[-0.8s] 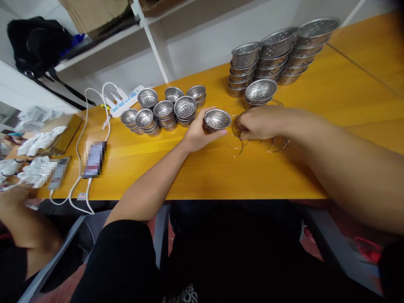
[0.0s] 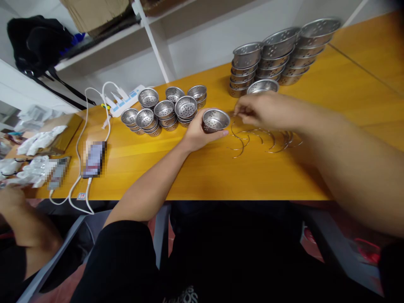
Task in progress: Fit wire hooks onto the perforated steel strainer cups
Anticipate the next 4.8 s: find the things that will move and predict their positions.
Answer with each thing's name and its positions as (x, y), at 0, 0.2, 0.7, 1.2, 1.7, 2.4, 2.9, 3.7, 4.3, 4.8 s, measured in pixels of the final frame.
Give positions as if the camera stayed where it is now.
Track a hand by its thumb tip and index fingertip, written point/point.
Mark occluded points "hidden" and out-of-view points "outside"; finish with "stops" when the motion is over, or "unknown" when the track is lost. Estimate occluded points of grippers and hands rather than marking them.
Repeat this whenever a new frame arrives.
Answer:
perforated steel strainer cup: (215, 121) (215, 120) (217, 121) (221, 121) (217, 123) (216, 121) (212, 120) (221, 103) (213, 111) (201, 108)
curved wire hook: (233, 120) (231, 111) (226, 113) (223, 117) (220, 121) (218, 121) (218, 117) hidden hidden hidden
left hand: (227, 134)/(217, 111) (226, 134)/(215, 110) (227, 135)/(218, 111) (230, 140)/(220, 112) (227, 136)/(220, 113) (228, 134)/(220, 112) (225, 130)/(214, 110) (229, 132)/(220, 124) (235, 142)/(224, 140) (234, 142)/(225, 140)
right hand: (240, 117)/(235, 118) (238, 106)/(230, 110) (224, 112)/(221, 115) (217, 114)/(216, 114) (216, 125)/(224, 121) (215, 125)/(220, 122) (221, 120)/(221, 118) (221, 116)/(224, 105) (219, 118)/(222, 113) (205, 110)/(211, 99)

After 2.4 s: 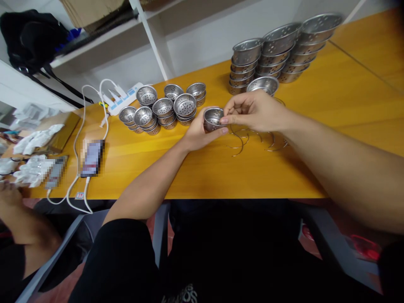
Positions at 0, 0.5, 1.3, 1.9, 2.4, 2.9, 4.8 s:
perforated steel strainer cup: (215, 119) (211, 117) (220, 99) (211, 108) (200, 105) stops
perforated steel strainer cup: (199, 98) (199, 98) (199, 98) (199, 98) (199, 98) (199, 98) (214, 118)
left hand: (227, 132)/(219, 110) (224, 128)/(213, 108) (228, 130)/(219, 122) (234, 140)/(223, 138) (233, 140)/(224, 138) (232, 139)/(224, 138) (225, 126)/(213, 108)
right hand: (214, 123)/(219, 121) (220, 118)/(220, 116) (220, 114)/(223, 103) (218, 117)/(221, 111) (204, 108)/(210, 97) (199, 98)/(204, 95) unknown

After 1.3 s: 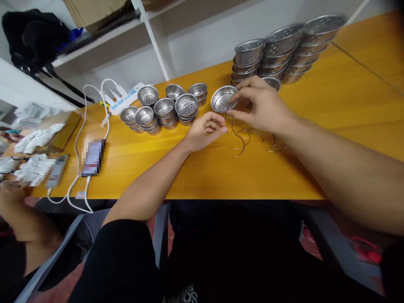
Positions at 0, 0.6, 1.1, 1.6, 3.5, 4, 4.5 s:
perforated steel strainer cup: (224, 99) (216, 109) (200, 99) stops
perforated steel strainer cup: (201, 99) (201, 99) (201, 99) (201, 99) (215, 118) stops
perforated steel strainer cup: (198, 90) (198, 90) (198, 90) (198, 92) hidden (311, 85) (311, 85)
left hand: (229, 131)/(220, 123) (236, 140)/(225, 139) (234, 141)/(226, 139) (233, 140)/(225, 138) (226, 126)/(214, 109) (225, 129)/(211, 109) (225, 128)/(213, 112)
right hand: (221, 114)/(224, 103) (219, 117)/(222, 111) (205, 108)/(212, 97) (200, 98)/(205, 96) unknown

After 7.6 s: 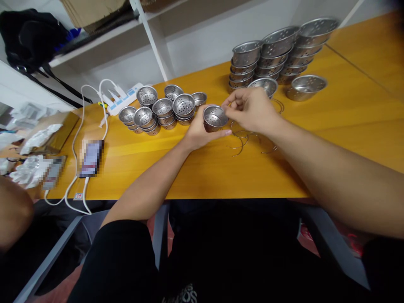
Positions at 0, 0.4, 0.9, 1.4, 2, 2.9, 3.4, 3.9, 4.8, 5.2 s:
perforated steel strainer cup: (215, 118) (215, 118) (212, 118) (212, 117) (213, 118) (214, 118) (213, 118) (220, 126) (217, 121) (214, 114)
curved wire hook: (225, 112) (222, 113) (219, 112) (216, 117) (216, 117) (219, 110) (216, 113) hidden hidden hidden
left hand: (229, 135)/(216, 108) (228, 132)/(216, 109) (226, 126)/(217, 111) (227, 128)/(216, 109) (227, 128)/(215, 110) (226, 130)/(214, 108) (226, 124)/(215, 111) (228, 140)/(224, 116) (228, 132)/(218, 111) (226, 131)/(214, 106)
right hand: (216, 113)/(223, 111) (213, 112)/(221, 111) (210, 113)/(220, 112) (210, 122)/(222, 115) (210, 124)/(219, 111) (222, 100)/(220, 114) (220, 108)/(216, 116) (212, 104)/(211, 100) unknown

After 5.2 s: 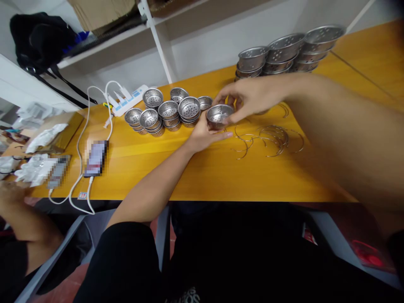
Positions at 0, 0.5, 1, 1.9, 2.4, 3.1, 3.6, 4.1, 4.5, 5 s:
perforated steel strainer cup: hidden hidden hidden (260, 96) (224, 118) stops
perforated steel strainer cup: (219, 116) (206, 97) (201, 98) stops
curved wire hook: hidden hidden hidden hidden hidden (256, 132) (250, 128) (244, 112) (236, 102) (232, 107)
left hand: (230, 133)/(218, 109) (232, 133)/(226, 121) (231, 133)/(225, 121) (231, 132)/(225, 121) (231, 131)/(221, 108) (229, 132)/(220, 112) stops
right hand: (223, 124)/(215, 110) (203, 103)/(207, 95) (201, 100)/(204, 86) (256, 108)/(260, 106) (227, 133)/(225, 130) (269, 130)/(273, 134) (260, 129)/(260, 129) (256, 122)/(253, 119) (229, 112)/(238, 107) (225, 111)/(234, 109)

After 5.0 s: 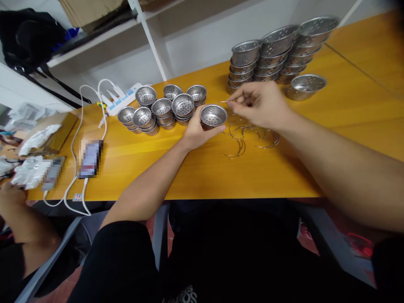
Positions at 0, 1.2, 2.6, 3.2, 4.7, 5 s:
perforated steel strainer cup: (213, 117) (214, 118) (214, 119) (213, 117) (196, 86) (195, 89)
curved wire hook: (226, 104) (221, 113) (218, 119) (219, 114) hidden hidden
left hand: (226, 129)/(213, 107) (230, 129)/(214, 109) (226, 130)/(217, 110) (228, 128)/(214, 109) (228, 133)/(224, 122) (229, 133)/(224, 122)
right hand: (219, 108)/(228, 106) (212, 115)/(215, 109) (209, 125)/(221, 118) (218, 116)/(221, 114) (192, 92)/(200, 90) (196, 96)/(200, 87)

